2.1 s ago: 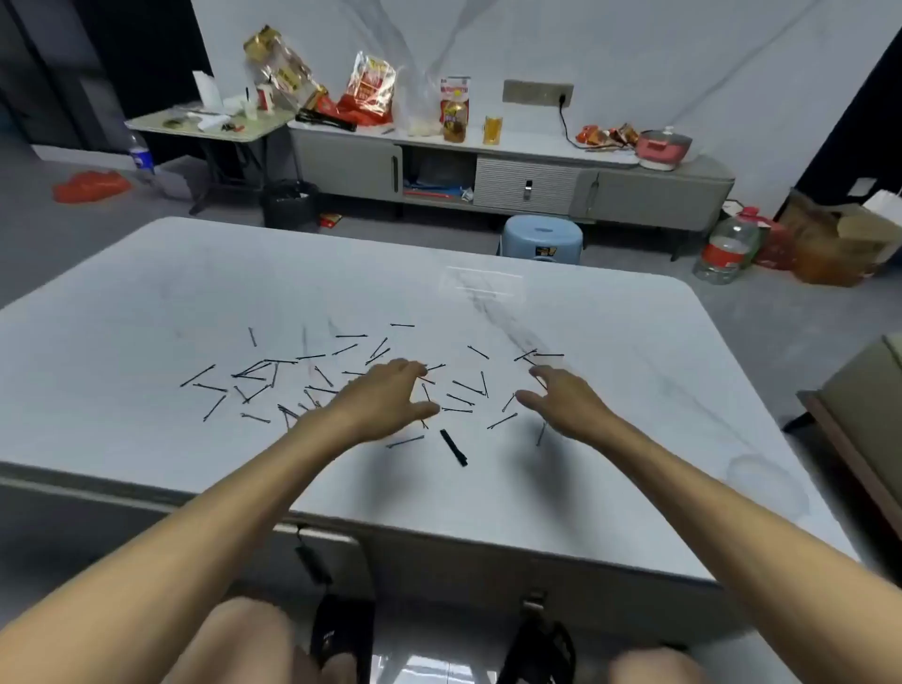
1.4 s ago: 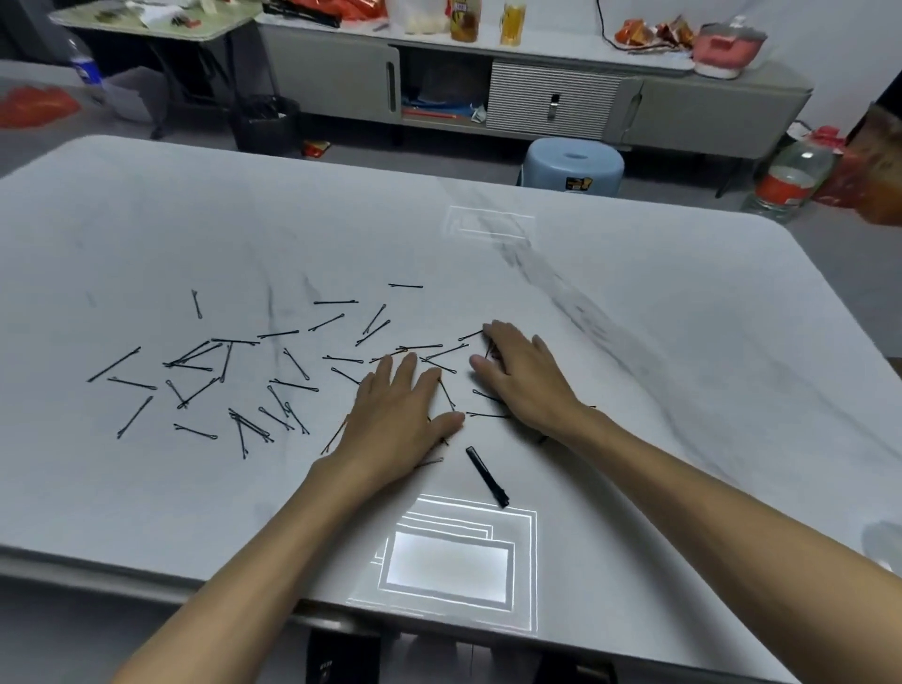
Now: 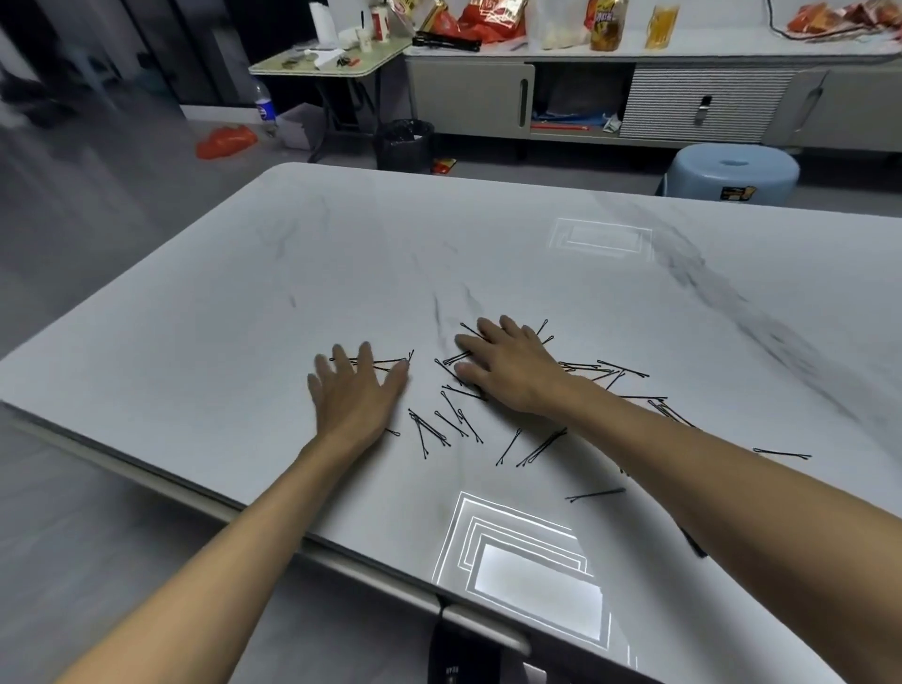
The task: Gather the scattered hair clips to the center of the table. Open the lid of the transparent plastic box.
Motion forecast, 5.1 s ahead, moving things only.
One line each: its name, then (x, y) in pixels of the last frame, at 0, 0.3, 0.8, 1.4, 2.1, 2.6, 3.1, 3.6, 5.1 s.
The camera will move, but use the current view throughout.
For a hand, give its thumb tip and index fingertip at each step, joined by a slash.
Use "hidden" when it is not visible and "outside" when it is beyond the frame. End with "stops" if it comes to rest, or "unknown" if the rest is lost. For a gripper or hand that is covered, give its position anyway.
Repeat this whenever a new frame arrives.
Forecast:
transparent round plastic box: outside outside outside outside outside outside outside outside (688, 440)
transparent round plastic lid: outside outside outside outside outside outside outside outside (838, 454)
large black hair clip: (693, 543) (693, 543) (693, 543) (671, 530) (648, 521) (648, 521) (649, 491) hidden hidden
left hand: (406, 364)/(370, 344) (494, 395)/(482, 360) (548, 422)/(509, 370) (542, 373)/(514, 336) (561, 491)/(532, 396) (598, 479)/(571, 392) (589, 403)/(576, 361) (741, 484)/(709, 427) (846, 550)/(793, 409)
right hand: (461, 365)/(462, 343) (505, 385)/(494, 370) (708, 462)/(745, 437) (651, 499)/(679, 435) (588, 401)/(577, 369) (631, 435)/(640, 394) (630, 499)/(636, 424) outside (848, 457)/(816, 374)

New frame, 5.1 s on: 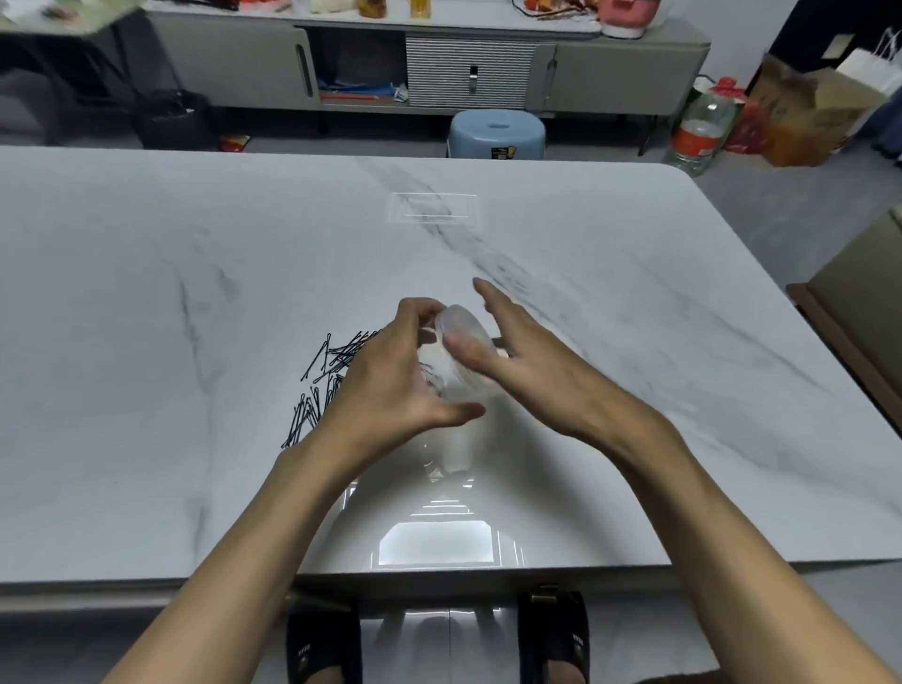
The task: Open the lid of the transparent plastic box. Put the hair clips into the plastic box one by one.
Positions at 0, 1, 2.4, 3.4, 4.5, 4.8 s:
transparent round plastic box: (443, 367) (451, 387) (410, 347) (336, 330) (363, 349) (334, 339)
transparent round plastic lid: (467, 343) (484, 374) (651, 402) stops
left hand: (488, 415)/(450, 316) (478, 435)/(467, 332) (441, 397)/(387, 304) (350, 360)/(283, 289) (366, 391)/(317, 301) (343, 375)/(282, 294)
right hand: (447, 342)/(466, 285) (449, 371)/(469, 337) (451, 333)/(432, 332) (448, 367)/(434, 369) (391, 330)/(388, 312) (403, 370)/(403, 355)

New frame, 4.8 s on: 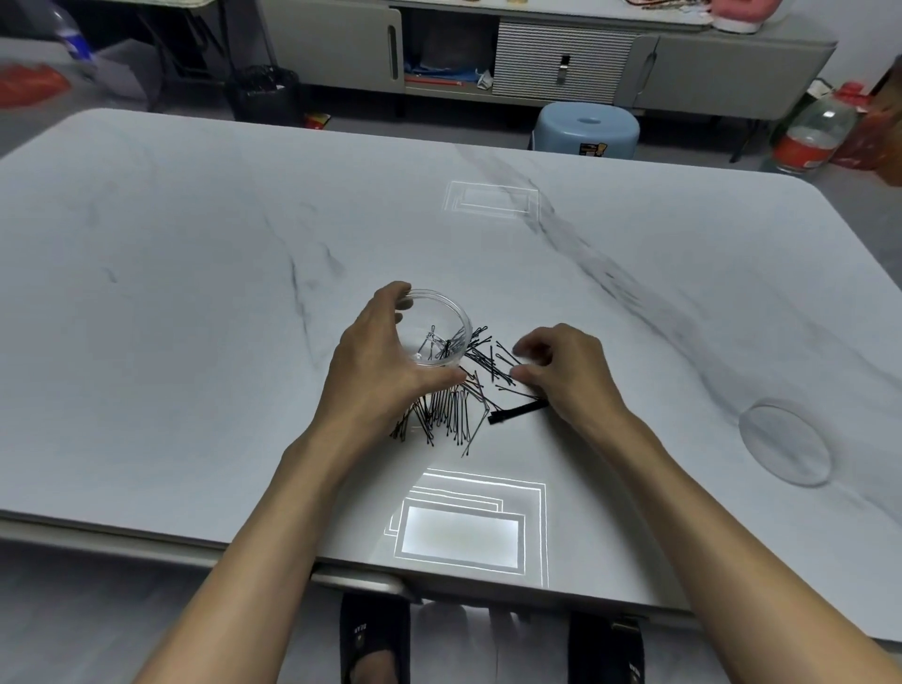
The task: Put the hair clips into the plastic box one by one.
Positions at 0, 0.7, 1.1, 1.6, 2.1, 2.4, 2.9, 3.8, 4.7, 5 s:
transparent round plastic box: (430, 330) (451, 343) (446, 336) (449, 336) (458, 348) (439, 340) (401, 334) (428, 348) (395, 328) (398, 328)
large black hair clip: (517, 410) (517, 410) (517, 410) (509, 404) (499, 318) (449, 363) (407, 352) (430, 366) (401, 344) (403, 346)
thin black bobby pin: (507, 358) (478, 298) hidden hidden hidden hidden hidden hidden hidden hidden
thin black bobby pin: hidden hidden hidden hidden (500, 374) (500, 374) (481, 359) (440, 356) hidden hidden
left hand: (467, 374)/(410, 283) (480, 394)/(439, 294) (478, 387)/(431, 289) (482, 387)/(434, 289) (489, 401)/(448, 298) (471, 391)/(426, 292) (438, 380)/(382, 288) (455, 404)/(417, 298) (432, 372)/(371, 282) (433, 372)/(375, 282)
right hand: (512, 373)/(513, 357) (488, 314)/(483, 311) (517, 378)/(514, 348) (552, 398)/(531, 400) (502, 328)/(492, 323) (484, 309)/(479, 298) (506, 361)/(509, 367) (445, 348)/(441, 350) (481, 370)/(495, 353) (488, 371)/(490, 370)

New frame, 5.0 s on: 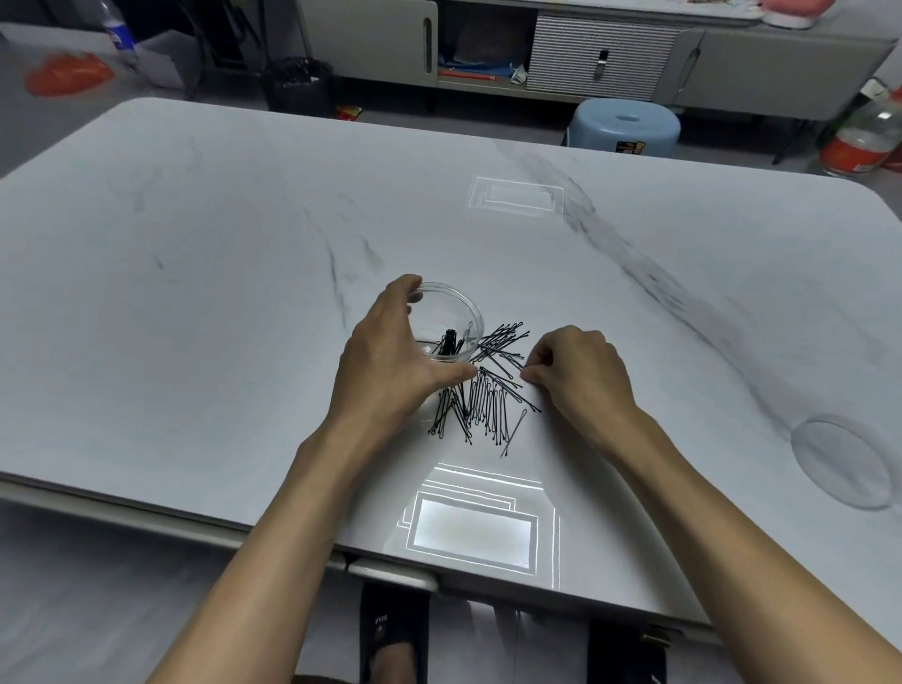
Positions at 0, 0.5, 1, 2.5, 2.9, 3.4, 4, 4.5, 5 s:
transparent round plastic box: (443, 324) (443, 327) (451, 331) (457, 336) (439, 327) (426, 321) (464, 339) (458, 335) (432, 323)
large black hair clip: (448, 343) (449, 345) (455, 349) (460, 354) (441, 345) (431, 338) (467, 358) (463, 352) (437, 339)
thin black bobby pin: (513, 364) (538, 318) hidden hidden hidden hidden hidden hidden hidden
small bunch of black bobby pins: (505, 336) (505, 336) (505, 336) (450, 339) hidden hidden hidden hidden hidden
thin black bobby pin: hidden hidden hidden hidden (518, 360) (518, 355) (457, 291) (463, 332) hidden
left hand: (477, 370)/(421, 277) (479, 374)/(426, 280) (485, 381)/(433, 283) (486, 386)/(438, 286) (468, 374)/(416, 278) (462, 364)/(403, 275) (493, 392)/(450, 291) (489, 387)/(443, 286) (466, 369)/(408, 277)
right hand: (528, 371)/(530, 370) (579, 334)/(561, 325) (503, 310)/(488, 301) (481, 328)/(475, 329) (512, 325)/(507, 318) (545, 356)/(538, 361) (483, 295)/(481, 303) (478, 318)/(470, 318) (531, 365)/(525, 362)

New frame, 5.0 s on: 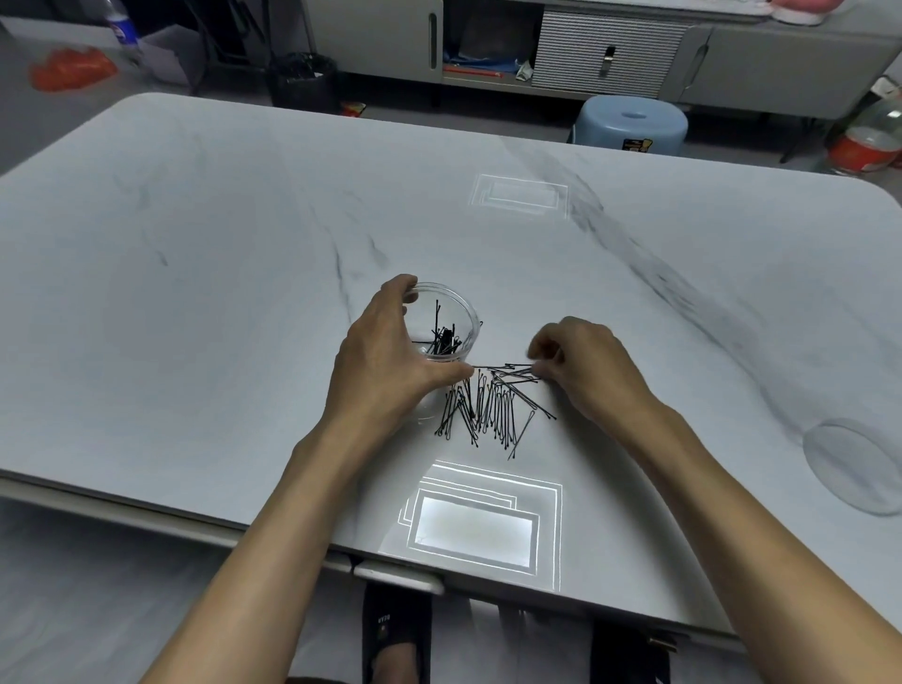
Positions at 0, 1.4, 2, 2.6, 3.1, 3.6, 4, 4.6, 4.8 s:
transparent round plastic box: (440, 323) (452, 329) (455, 330) (454, 329) (464, 335) (436, 322) (442, 324) (449, 329) (440, 322)
large black hair clip: (445, 340) (456, 346) (460, 346) (459, 346) (471, 356) (443, 337) (447, 341) (456, 345) (448, 339)
small bunch of black bobby pins: (517, 371) (528, 367) (535, 363) (530, 357) hidden hidden hidden hidden hidden
thin black bobby pin: (536, 403) (536, 403) (536, 403) (536, 403) (536, 403) (515, 390) (528, 320) hidden hidden
left hand: (474, 370)/(416, 277) (482, 378)/(431, 281) (486, 379)/(436, 282) (484, 377)/(434, 280) (494, 384)/(447, 285) (470, 365)/(411, 275) (476, 372)/(420, 277) (482, 382)/(431, 280) (473, 372)/(417, 275)
right hand: (539, 366)/(533, 363) (534, 378)/(541, 371) (586, 368)/(564, 357) (547, 355)/(551, 360) (471, 332)/(465, 325) (549, 388)/(544, 388) (572, 342)/(556, 339) (525, 337)/(518, 327) (525, 439)/(509, 415)

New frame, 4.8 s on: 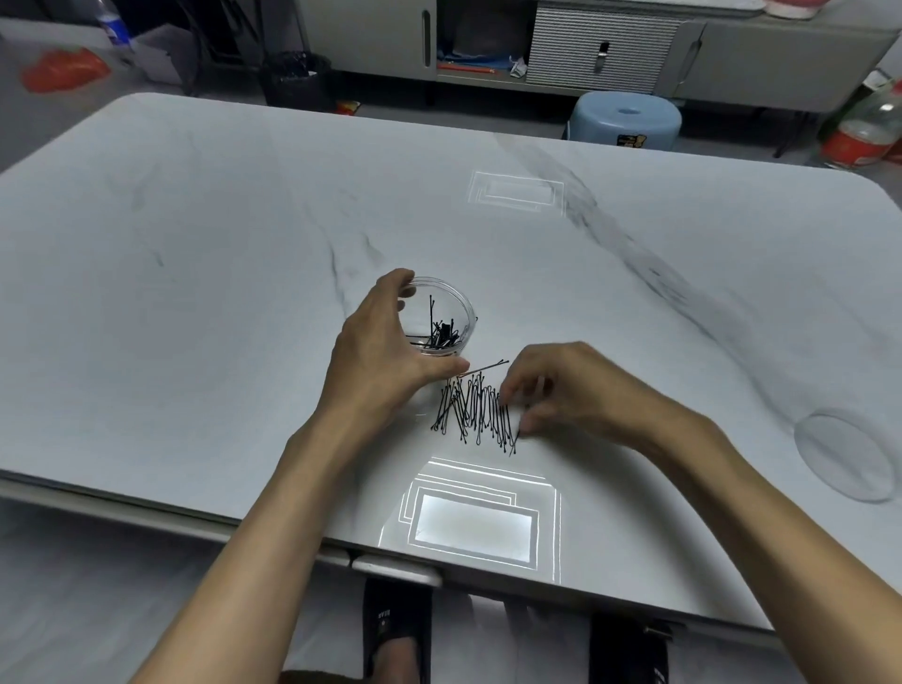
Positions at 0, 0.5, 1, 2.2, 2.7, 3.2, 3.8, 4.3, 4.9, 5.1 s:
transparent round plastic box: (435, 317) (442, 320) (470, 337) (438, 320) (464, 337) (416, 317) (424, 320) (435, 330) (384, 316) (387, 317)
large black hair clip: (444, 334) (450, 337) (478, 356) (447, 336) (472, 357) (426, 333) (434, 337) (444, 347) (394, 331) (397, 333)
thin black bobby pin: (517, 434) (505, 436) (487, 332) hidden hidden hidden hidden hidden hidden hidden
small bunch of black bobby pins: hidden hidden (494, 418) (501, 426) (472, 348) hidden hidden hidden hidden hidden
thin black bobby pin: hidden hidden hidden (499, 403) (499, 403) (495, 412) (516, 339) hidden hidden hidden
thin black bobby pin: hidden hidden hidden hidden hidden (465, 335) (465, 335) (464, 344) (463, 352) (468, 354)
left hand: (469, 366)/(412, 271) (476, 369)/(421, 275) (496, 395)/(457, 289) (472, 369)/(418, 275) (490, 393)/(453, 287) (449, 366)/(397, 273) (457, 369)/(407, 275) (464, 384)/(419, 282) (418, 363)/(362, 274) (420, 363)/(364, 274)
right hand: (521, 432)/(504, 408) (521, 420)/(520, 419) (501, 332)/(503, 331) (535, 403)/(526, 413) (481, 337)/(474, 329) (507, 412)/(490, 401) (542, 344)/(541, 349) (468, 310)/(454, 303) (496, 344)/(479, 350) (513, 348)/(488, 347)

